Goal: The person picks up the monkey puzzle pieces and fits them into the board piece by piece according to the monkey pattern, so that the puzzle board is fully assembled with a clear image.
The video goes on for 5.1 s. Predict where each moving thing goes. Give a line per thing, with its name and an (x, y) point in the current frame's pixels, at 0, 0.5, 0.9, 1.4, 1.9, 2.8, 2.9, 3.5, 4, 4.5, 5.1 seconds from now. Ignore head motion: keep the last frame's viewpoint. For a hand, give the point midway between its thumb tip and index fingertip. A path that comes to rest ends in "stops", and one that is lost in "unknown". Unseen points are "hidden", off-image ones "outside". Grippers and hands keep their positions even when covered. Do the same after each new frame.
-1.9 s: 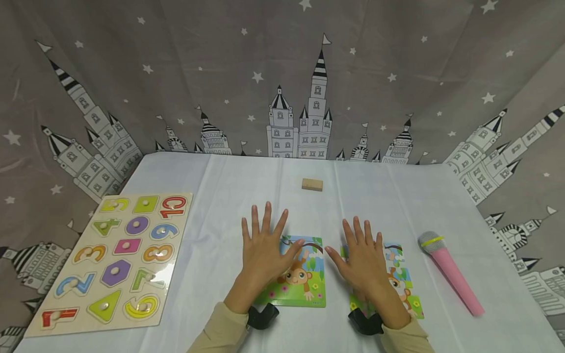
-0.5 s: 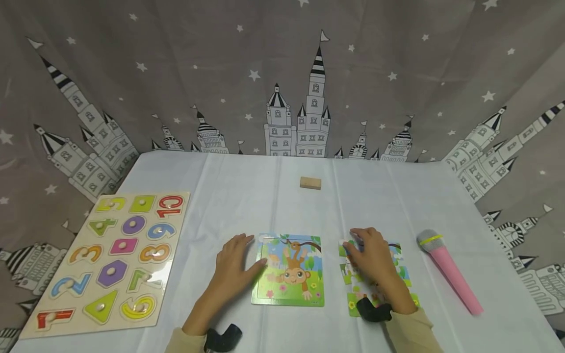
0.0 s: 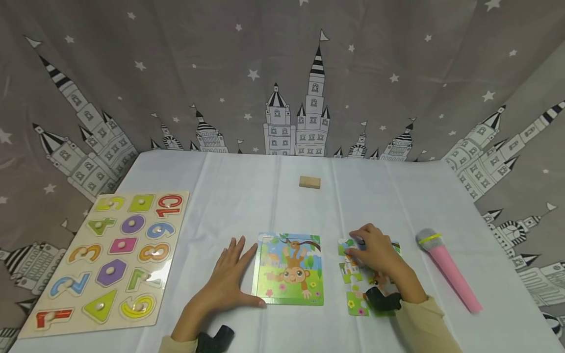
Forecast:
blue corner puzzle piece with green leaves: (348, 246) (348, 247) (347, 248) (344, 249) (338, 249) (273, 245) stops
right hand: (337, 242) (336, 247) (335, 248) (333, 246) (327, 245) (265, 241) (263, 241) (262, 243) (261, 242) (260, 246) (257, 254)

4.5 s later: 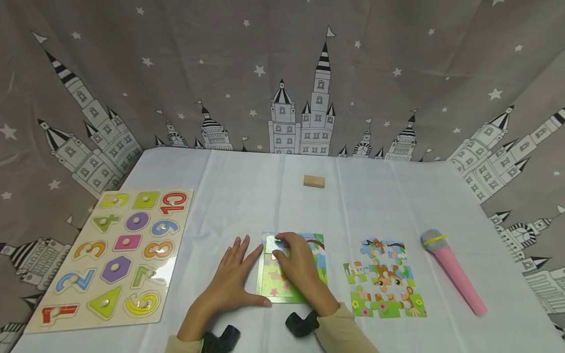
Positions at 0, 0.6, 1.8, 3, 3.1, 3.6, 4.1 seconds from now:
right hand: (265, 244) (262, 252) (289, 241) (365, 240) (364, 242) stops

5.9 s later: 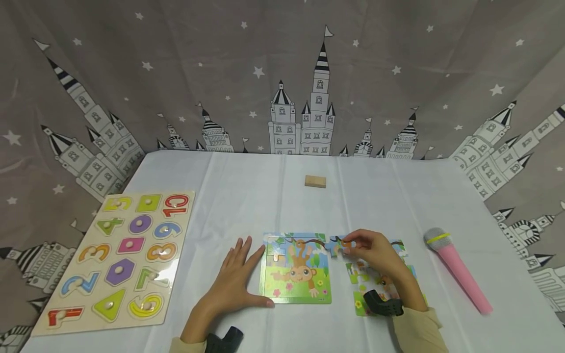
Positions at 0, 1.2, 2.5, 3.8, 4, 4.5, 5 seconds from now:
blue puzzle piece with monkey tail and branch: (337, 244) (297, 243) stops
right hand: (332, 246) (286, 240) (285, 242) (328, 230) (349, 228) (394, 233) (385, 241)

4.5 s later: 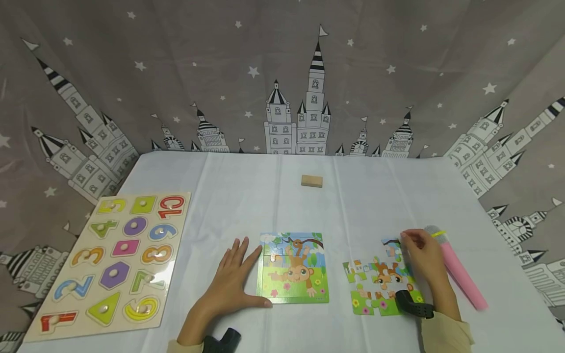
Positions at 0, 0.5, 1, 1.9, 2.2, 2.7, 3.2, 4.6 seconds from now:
blue corner puzzle piece with dark branch: (392, 246) (392, 246) (391, 246) (390, 247) (392, 246) (387, 244) (354, 240) (309, 243)
right hand: (390, 232) (382, 239) (380, 245) (375, 244) (376, 248) (375, 243) (344, 241) (299, 242)

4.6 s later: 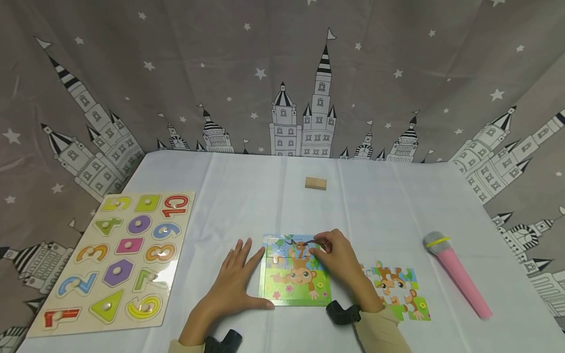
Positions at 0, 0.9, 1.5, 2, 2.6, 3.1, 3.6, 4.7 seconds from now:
right hand: (302, 244) (302, 245) (317, 247) (347, 254) (352, 268) (354, 272) (354, 273) (345, 265)

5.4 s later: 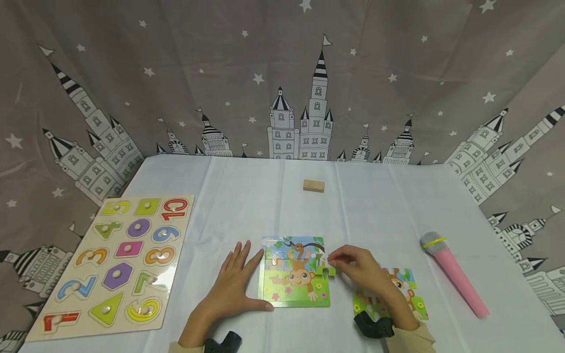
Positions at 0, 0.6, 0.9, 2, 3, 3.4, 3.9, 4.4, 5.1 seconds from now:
green edge puzzle piece with little houses: (327, 266) (284, 268) (280, 266) (278, 267) (275, 267) (274, 268) (275, 268) (275, 268) hidden
right hand: (319, 260) (275, 263) (271, 262) (269, 271) (267, 283) stops

